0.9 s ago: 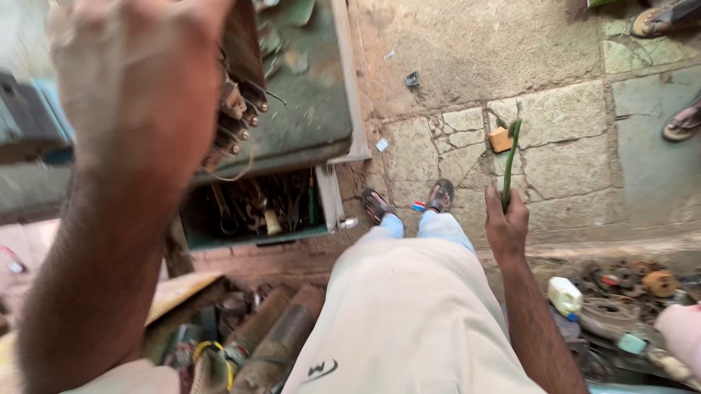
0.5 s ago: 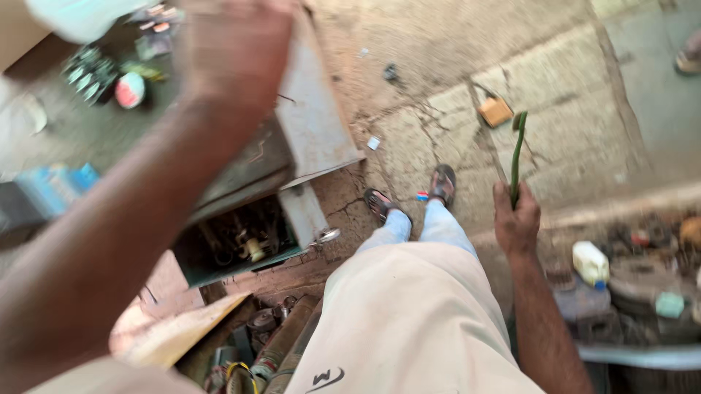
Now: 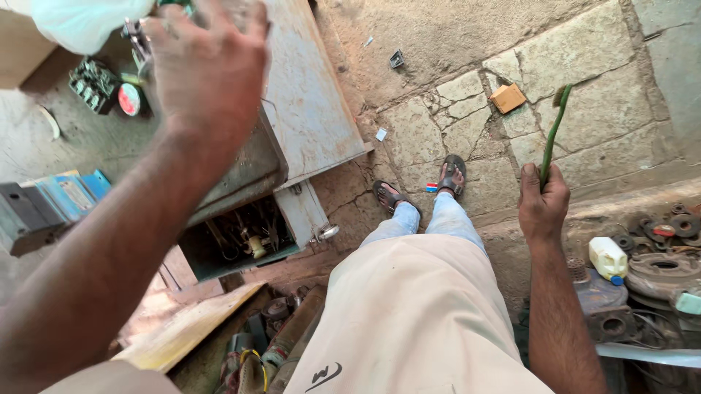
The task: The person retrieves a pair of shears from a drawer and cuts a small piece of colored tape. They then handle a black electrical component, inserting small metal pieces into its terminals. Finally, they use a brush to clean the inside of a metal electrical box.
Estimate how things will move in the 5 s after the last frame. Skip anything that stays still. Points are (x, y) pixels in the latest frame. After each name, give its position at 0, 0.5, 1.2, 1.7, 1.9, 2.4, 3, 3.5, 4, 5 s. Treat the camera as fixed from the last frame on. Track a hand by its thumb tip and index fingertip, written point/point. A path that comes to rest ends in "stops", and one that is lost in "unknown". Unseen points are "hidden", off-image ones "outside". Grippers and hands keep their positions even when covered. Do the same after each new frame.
green toothbrush: (552, 134) (561, 134) (354, 178) (261, 164) (274, 157) (294, 152) (260, 165) (260, 156) (254, 165) hidden
metal electrical box with terminals: (198, 130) (229, 109) (212, 124) (221, 128) (227, 127) (231, 124) stops
left hand: (205, 44)/outside (182, 44)/outside (164, 93)/(191, 62) (192, 95)/(219, 67) (182, 90)/(217, 60) (180, 79)/(212, 56) (182, 86)/(218, 60) (179, 82)/(210, 57) (172, 84)/(203, 59) (178, 83)/(212, 46)
right hand: (524, 150)/(522, 166) (533, 154)/(530, 174) (375, 191)/(369, 171) (256, 167)/(258, 162) (277, 166)/(282, 158) (298, 164)/(297, 160) (268, 165)/(265, 157) (261, 166)/(265, 161) (257, 169)/(257, 158) (267, 169)/(273, 154)

